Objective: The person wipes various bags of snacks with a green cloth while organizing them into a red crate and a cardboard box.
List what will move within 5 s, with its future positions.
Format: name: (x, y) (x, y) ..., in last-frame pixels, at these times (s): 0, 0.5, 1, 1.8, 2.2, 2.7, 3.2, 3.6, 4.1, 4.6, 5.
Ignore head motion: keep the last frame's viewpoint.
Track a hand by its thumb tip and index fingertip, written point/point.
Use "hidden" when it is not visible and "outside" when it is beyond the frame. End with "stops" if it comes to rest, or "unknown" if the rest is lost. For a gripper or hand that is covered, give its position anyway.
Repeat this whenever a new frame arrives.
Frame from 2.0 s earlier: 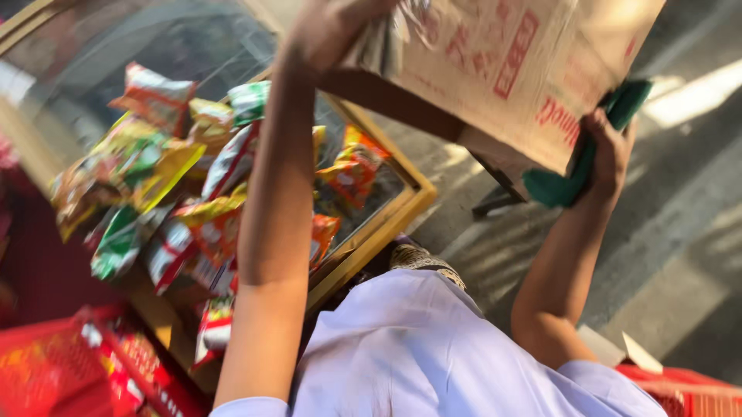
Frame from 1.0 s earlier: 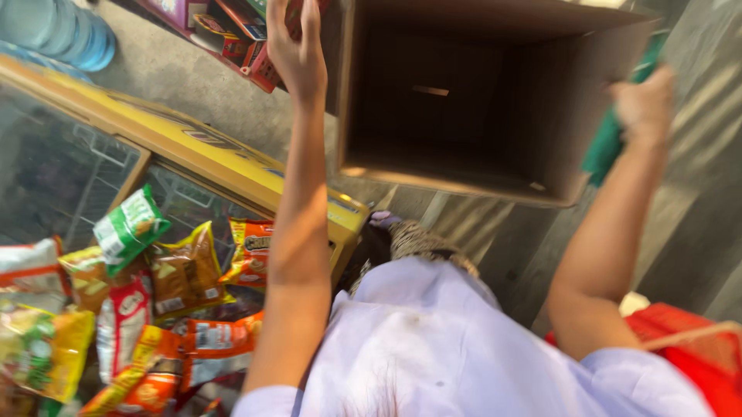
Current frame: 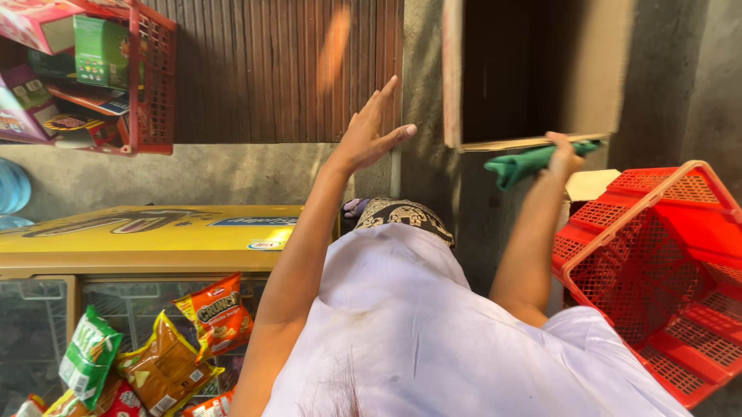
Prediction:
cardboard box: (536, 70) (478, 85) stops
green cloth: (531, 161) (497, 154) (241, 206) (218, 373) outside outside outside outside outside outside outside
orange Crunchy snack bag: (217, 315) (217, 315) (217, 315) (232, 407) outside outside outside outside outside outside outside
left hand: (415, 134)/(392, 78) (381, 139)/(356, 101) (256, 268)/(224, 257) outside outside outside outside outside outside outside outside
right hand: (553, 131)/(560, 134) (508, 132)/(547, 126) (233, 206)/(215, 190) (226, 388)/(165, 386) outside outside outside outside outside outside outside

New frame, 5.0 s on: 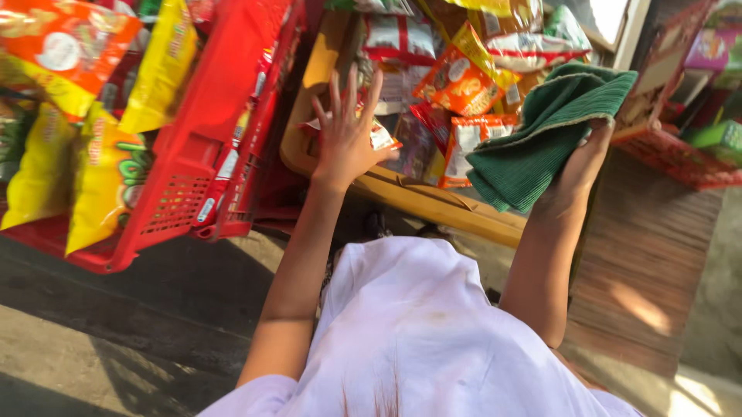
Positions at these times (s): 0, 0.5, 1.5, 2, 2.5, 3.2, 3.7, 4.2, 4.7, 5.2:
green cloth: (545, 133) (424, 137) (498, 143) (423, 136) (368, 164) (438, 106) (454, 123) (559, 108) (570, 144) (563, 136)
red Qtela snack bag: (373, 137) (392, 109) (440, 112) (383, 108) (343, 97) (296, 75) outside outside stops
orange Crunchy snack bag: (464, 79) (464, 79) (464, 79) (464, 79) (464, 79) (464, 79) (464, 79) (464, 79) (467, 85) (441, 67)
left hand: (390, 149)/(371, 74) (389, 138)/(368, 92) (381, 134)/(348, 93) (384, 153)/(375, 105) (328, 130)/(361, 105) (307, 105)/(199, 37) outside (418, 69)/(384, 13) (467, 103)/(437, 67) (422, 80)/(413, 58)
right hand: (605, 115)/(576, 92) (449, 149)/(465, 110) (451, 143)/(473, 111) (419, 141)/(425, 101) (357, 188)/(379, 124) (414, 118)/(425, 84) (435, 132)/(447, 95) (540, 104)/(559, 86) (559, 133)/(576, 123) (568, 119)/(590, 113)

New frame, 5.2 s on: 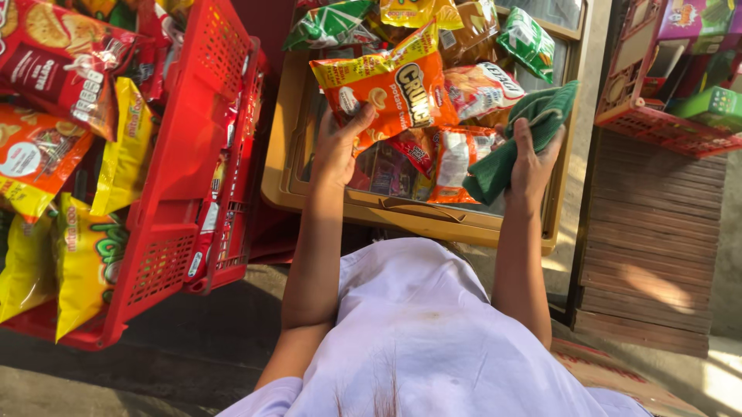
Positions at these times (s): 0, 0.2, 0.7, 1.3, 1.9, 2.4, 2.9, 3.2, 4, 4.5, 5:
green cloth: (522, 139) (497, 127) (423, 98) (510, 123) (461, 89) (412, 132) (401, 144) (395, 136) (406, 137) (471, 140) (518, 127)
orange Crunchy snack bag: (388, 93) (393, 101) (386, 142) (448, 96) (401, 113) (350, 92) (330, 72) (306, 75) outside outside outside
left hand: (371, 110)/(361, 88) (390, 123)/(370, 98) (381, 131)/(388, 117) (394, 131)/(400, 120) (408, 167)/(414, 146) (361, 146)/(365, 114) (343, 123)/(311, 70) (324, 117)/(274, 65) outside outside (266, 2)/outside
right hand: (523, 123)/(545, 112) (484, 129)/(532, 106) (417, 118)/(436, 77) (496, 129)/(471, 104) (454, 116)/(466, 60) (399, 165)/(420, 128) (371, 165)/(391, 111) (380, 132)/(381, 112) (392, 144)/(398, 126) (454, 145)/(461, 130) (500, 126)/(516, 104)

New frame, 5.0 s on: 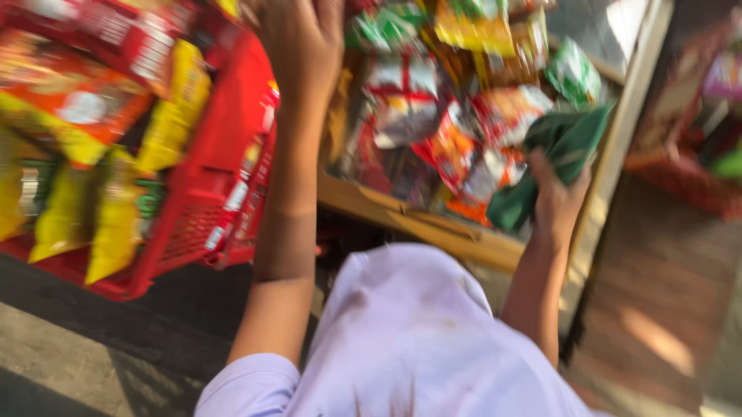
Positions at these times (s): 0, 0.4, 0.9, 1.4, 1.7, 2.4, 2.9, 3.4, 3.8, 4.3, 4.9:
green cloth: (554, 156) (594, 184) (543, 179) (495, 98) (454, 134) (620, 167) (579, 134) (464, 167) (343, 134) (207, 22) outside
red and white Ketagi snack bag: (449, 148) (449, 148) (429, 148) (456, 136) (475, 120) (521, 155) (532, 181) (417, 160) (262, 166) outside outside
left hand: outside (460, 155)/(435, 112) (422, 164)/(411, 140) (452, 183)/(443, 135) (441, 188)/(442, 156) (586, 222)/(566, 133) (579, 218)/(543, 174) (402, 204)/(364, 154) (240, 195)/(164, 146) outside outside
right hand: (536, 152)/(556, 134) (579, 176)/(601, 165) (555, 169)/(557, 158) (499, 99)/(510, 73) (450, 156)/(479, 118) (583, 199)/(591, 164) (570, 157)/(570, 138) (441, 206)/(437, 165) (324, 166)/(327, 136) (194, 65)/(192, 27) outside

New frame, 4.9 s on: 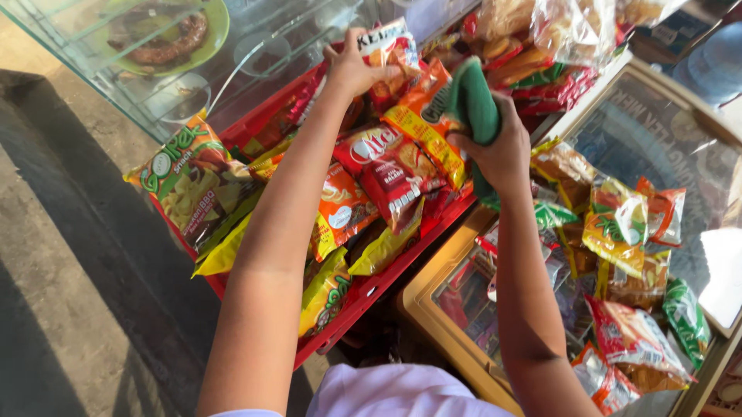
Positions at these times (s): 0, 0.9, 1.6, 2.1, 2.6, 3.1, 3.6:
green cloth: (478, 116) (638, 273) outside outside outside outside outside
orange Crunchy snack bag: (427, 122) (456, 142) stops
orange Crunchy snack bag: (603, 380) (603, 380) (603, 380) outside outside outside outside
left hand: (396, 71)/(356, 28) (614, 267)/(587, 213) outside/(591, 349) outside/(690, 391) outside/(725, 411) outside (674, 394)/(664, 385)
right hand: (449, 136)/(489, 95) (625, 268)/(699, 283) outside outside outside outside outside

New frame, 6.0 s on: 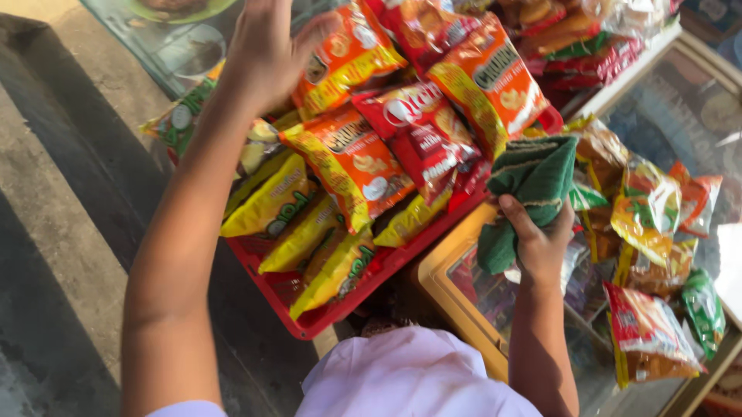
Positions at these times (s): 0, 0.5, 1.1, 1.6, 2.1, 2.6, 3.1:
green cloth: (527, 191) (498, 287) outside outside outside outside outside
red and white Ketagi snack bag: (647, 324) (647, 324) (647, 324) (691, 369) outside outside outside
left hand: (347, 54)/outside (517, 354)/(505, 285) (653, 375)/(678, 323) (675, 382)/(690, 348) (727, 416)/(741, 384) outside outside
right hand: (505, 198)/(523, 177) (484, 297)/(498, 270) outside outside outside outside outside

